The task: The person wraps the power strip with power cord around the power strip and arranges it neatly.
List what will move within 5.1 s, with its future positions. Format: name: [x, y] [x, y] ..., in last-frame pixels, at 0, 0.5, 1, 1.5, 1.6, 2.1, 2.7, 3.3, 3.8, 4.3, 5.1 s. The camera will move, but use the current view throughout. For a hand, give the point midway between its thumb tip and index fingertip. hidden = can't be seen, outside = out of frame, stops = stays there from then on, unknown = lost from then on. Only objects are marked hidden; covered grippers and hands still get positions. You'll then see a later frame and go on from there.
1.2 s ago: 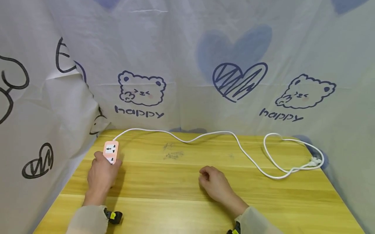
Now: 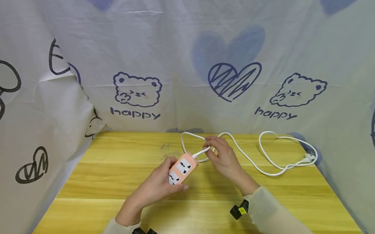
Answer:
pink power strip with white cord: [180, 171] [179, 170] [168, 163] [170, 160] [173, 162] [174, 159] [183, 171] [188, 181] [167, 151] [163, 150] [189, 184]
left hand: [183, 171] [182, 164] [169, 146] [175, 152] [177, 153] [177, 155] [181, 171] [185, 179] [167, 154] [163, 151] [185, 183]
right hand: [203, 148] [209, 153] [215, 146] [213, 141] [214, 141] [194, 166] [192, 177] [196, 161] [196, 161] [195, 172] [197, 166]

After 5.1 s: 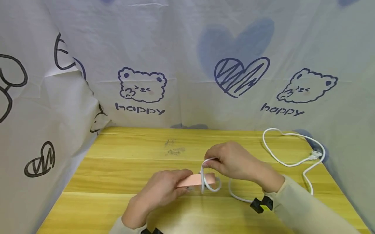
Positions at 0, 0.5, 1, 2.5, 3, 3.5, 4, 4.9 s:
pink power strip with white cord: [195, 181] [197, 180] [192, 171] [173, 151] [187, 173] [193, 183] [192, 164] [168, 147]
left hand: [190, 179] [194, 179] [190, 173] [169, 154] [180, 174] [188, 183] [188, 165] [166, 146]
right hand: [202, 163] [201, 160] [197, 159] [200, 171] [202, 166] [200, 160] [194, 155] [200, 158]

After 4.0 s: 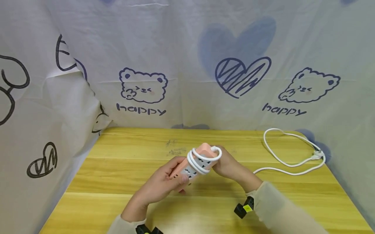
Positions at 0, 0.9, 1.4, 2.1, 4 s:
pink power strip with white cord: [193, 164] [169, 147] [168, 147] [185, 168] [189, 160]
left hand: [189, 165] [166, 147] [167, 148] [181, 168] [185, 162]
right hand: [195, 156] [201, 158] [204, 164] [196, 162] [191, 156]

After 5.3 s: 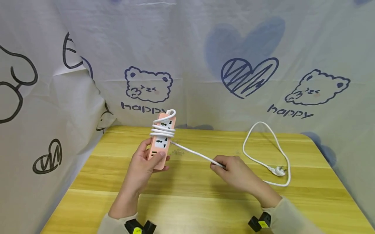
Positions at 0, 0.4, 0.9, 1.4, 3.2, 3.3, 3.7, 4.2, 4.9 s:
pink power strip with white cord: [162, 140] [166, 144] [175, 148] [190, 170] [196, 161] [193, 160] [187, 153] [171, 144] [170, 145]
left hand: [162, 144] [165, 146] [172, 152] [185, 170] [191, 165] [190, 163] [185, 155] [172, 147] [168, 148]
right hand: [209, 167] [211, 163] [203, 166] [198, 166] unknown

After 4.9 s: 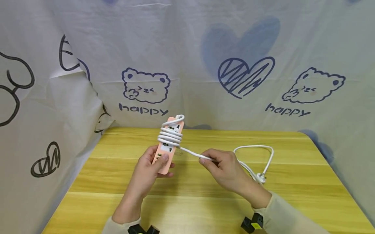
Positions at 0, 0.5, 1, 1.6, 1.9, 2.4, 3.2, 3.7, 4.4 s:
pink power strip with white cord: [169, 145] [161, 141] [161, 143] [183, 160] [191, 174] [197, 182] [194, 167] [191, 158] [177, 146]
left hand: [167, 148] [160, 146] [159, 146] [176, 162] [186, 173] [190, 180] [187, 166] [186, 158] [173, 149]
right hand: [199, 160] [207, 164] [209, 161] [202, 158] [200, 154] [202, 149] unknown

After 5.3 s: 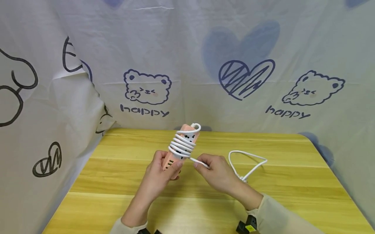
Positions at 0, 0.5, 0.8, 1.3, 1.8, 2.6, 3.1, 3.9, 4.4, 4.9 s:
pink power strip with white cord: [180, 149] [164, 141] [168, 143] [184, 161] [196, 186] [201, 188] [198, 174] [189, 154] [174, 143] [165, 138]
left hand: [177, 156] [163, 148] [164, 151] [178, 164] [190, 186] [194, 182] [191, 171] [184, 156] [173, 150] [165, 147]
right hand: [193, 164] [191, 170] [199, 170] [197, 170] [201, 167] [203, 164] [198, 160] [196, 159] [195, 160] [197, 162]

